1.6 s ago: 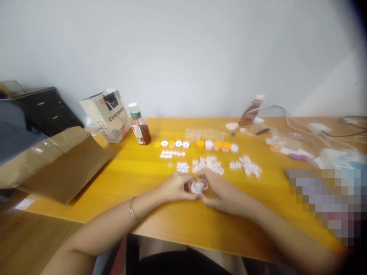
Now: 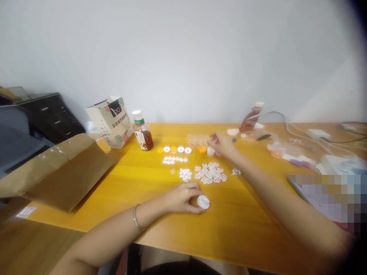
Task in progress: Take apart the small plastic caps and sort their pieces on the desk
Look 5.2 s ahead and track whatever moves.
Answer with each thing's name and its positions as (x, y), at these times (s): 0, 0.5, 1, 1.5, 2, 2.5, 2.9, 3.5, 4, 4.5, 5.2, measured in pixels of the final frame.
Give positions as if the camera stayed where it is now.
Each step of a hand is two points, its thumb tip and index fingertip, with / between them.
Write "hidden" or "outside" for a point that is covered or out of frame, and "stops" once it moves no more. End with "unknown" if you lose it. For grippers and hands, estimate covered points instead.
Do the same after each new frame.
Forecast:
white patterned plastic insert: (204, 201) (203, 199) (204, 197) (207, 194) (211, 175) (209, 170) (206, 172) (206, 181) (206, 179) (206, 180) (210, 167)
left hand: (204, 213)/(206, 201) (205, 211)/(206, 201) (206, 209)/(202, 197) (203, 204)/(200, 198) (205, 212)/(207, 197) (206, 175)/(206, 169) (204, 175)/(208, 168) (203, 182)/(209, 176) (203, 182)/(208, 175) (205, 185)/(210, 176) (200, 174)/(204, 167)
right hand: (209, 142)/(210, 139) (205, 205)/(205, 203) (202, 201)/(205, 202) (207, 194)/(205, 196) (209, 177)/(211, 182) (210, 170)/(209, 180) (209, 167)/(205, 170) (207, 178)/(202, 180) (207, 176)/(205, 181) (207, 173)/(210, 179) (212, 168)/(208, 167)

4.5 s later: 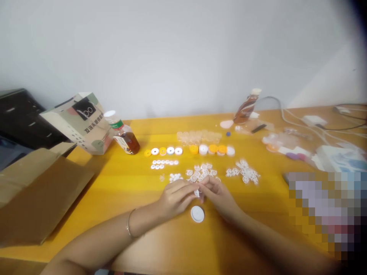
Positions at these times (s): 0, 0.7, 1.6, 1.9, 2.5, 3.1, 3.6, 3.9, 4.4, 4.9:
white patterned plastic insert: (197, 192) (202, 172) hidden hidden hidden hidden hidden hidden hidden hidden
white patterned plastic insert: hidden (190, 180) (198, 192) (198, 191) (196, 190) (192, 186) (194, 185) (194, 185) (198, 186) hidden
small white spoked insert: hidden hidden hidden hidden (198, 188) (203, 174) (203, 175) (204, 176) (220, 162) (238, 166)
left hand: (195, 196)/(200, 187) (190, 183)/(194, 174) (194, 189)/(200, 189) (196, 189)/(201, 193) (196, 187)/(198, 194) (192, 182)/(193, 188) (193, 183)/(195, 189) (193, 184)/(196, 189) (195, 187)/(198, 187) (198, 229)/(205, 200)
right hand: (198, 184)/(201, 189) (203, 172)/(200, 171) (199, 195)/(196, 192) (202, 186)/(200, 194) (199, 185)/(202, 195) (204, 174)/(205, 176) (203, 174)/(205, 176) (203, 179)/(203, 177) (223, 164)/(220, 161) (238, 164)/(239, 170)

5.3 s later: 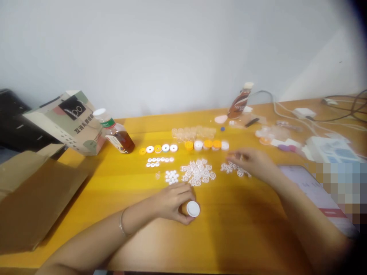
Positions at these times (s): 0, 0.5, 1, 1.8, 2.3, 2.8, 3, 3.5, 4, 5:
white round cap shell: (193, 209) (196, 207) (205, 194) (227, 143) stops
small white plastic plug: hidden hidden (194, 204) (194, 203) (195, 203) (194, 204) (194, 205) (195, 206) (170, 173) hidden
left hand: (193, 217)/(195, 205) (197, 222)/(194, 203) (197, 217)/(196, 201) (196, 217)/(197, 202) (196, 217)/(197, 202) (197, 223)/(194, 200) (196, 216)/(198, 206) (196, 206)/(196, 206) (167, 173)/(170, 177) (198, 211)/(199, 208)
right hand: (226, 160)/(229, 162) (196, 216)/(196, 208) (210, 197)/(208, 192) (225, 145)/(232, 148) (222, 145)/(227, 139) (199, 223)/(201, 203) (198, 218)/(201, 204) (199, 212)/(198, 207) (199, 210)/(197, 205) (196, 219)/(199, 207)

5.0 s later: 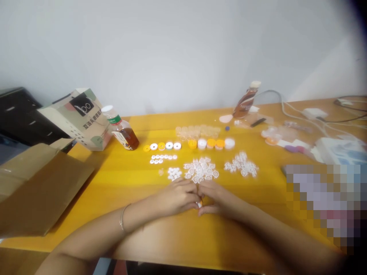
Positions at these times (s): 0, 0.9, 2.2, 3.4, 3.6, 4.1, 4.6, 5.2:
orange cap base with center hole: (199, 203) (196, 201) (197, 201) (194, 199) (195, 199) (195, 200) (199, 196) (164, 158)
small white plastic plug: (199, 205) (188, 183) hidden hidden hidden hidden hidden hidden
tiny translucent ring: hidden hidden (195, 199) (189, 190) (186, 184) (159, 170) hidden hidden
left hand: (200, 207)/(201, 205) (184, 187)/(184, 184) (191, 203)/(192, 202) (191, 190)/(188, 190) (186, 186)/(184, 186) (156, 171)/(157, 173) (162, 168)/(162, 170) (159, 165)/(162, 164)
right hand: (198, 214)/(201, 203) (198, 211)/(199, 201) (197, 207)/(201, 202) (197, 205)/(194, 199) (197, 205)/(194, 199) (199, 204)/(195, 200) (203, 202)/(198, 195) (204, 189)/(198, 179)

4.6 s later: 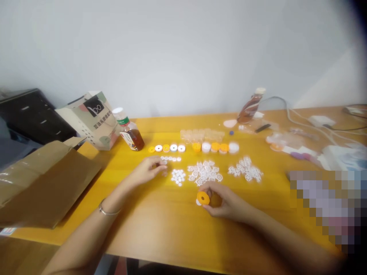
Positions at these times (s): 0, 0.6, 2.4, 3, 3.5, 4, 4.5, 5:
orange cap base with center hole: (203, 198) (169, 159) (152, 149) stops
white plastic washer: (198, 202) (198, 202) (198, 202) (200, 203) (173, 161) hidden hidden hidden
orange round cap: hidden hidden hidden hidden hidden (210, 210) (214, 207) (203, 205)
clear plastic cap cover: hidden hidden hidden hidden hidden hidden (214, 206) (204, 204)
stack of white plastic inserts: hidden hidden hidden hidden hidden hidden (214, 205) (204, 204)
left hand: (167, 169)/(166, 172) (164, 166)/(167, 165) (192, 205)/(198, 200) (196, 208)/(199, 208) (172, 166)/(174, 165) (171, 165)/(173, 163) (208, 228)/(201, 205) (203, 217)/(198, 209)
right hand: (207, 205)/(202, 198) (208, 191)/(202, 182) unknown

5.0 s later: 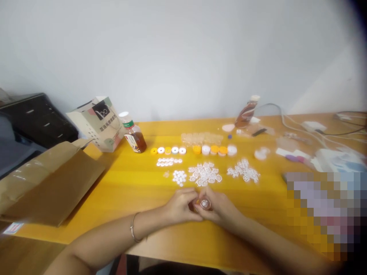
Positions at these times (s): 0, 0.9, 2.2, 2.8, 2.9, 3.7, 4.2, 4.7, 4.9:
orange round cap: (204, 204) (201, 203) (200, 204) (201, 204) (201, 204) (201, 204) (201, 205) (200, 213) (200, 213)
clear plastic cap cover: (205, 203) (202, 200) (203, 203) (218, 134) (214, 137) hidden hidden hidden hidden
stack of white plastic inserts: (205, 203) (202, 200) (202, 202) (203, 202) (203, 202) (203, 202) (220, 193) (208, 176) (202, 178)
left hand: (204, 216)/(199, 208) (201, 213)/(199, 204) (202, 214)/(201, 203) (203, 213)/(203, 203) (203, 214)/(203, 202) (204, 214)/(203, 201) (205, 215)/(205, 204) (206, 225)/(197, 205) (193, 188)/(193, 180)
right hand: (201, 205)/(203, 202) (206, 206)/(200, 200) (205, 208)/(202, 203) (216, 136)/(216, 134) (213, 136)/(212, 135) (205, 178)/(206, 180) (214, 196)/(211, 198) (205, 177)/(205, 178) (200, 181)/(203, 186)

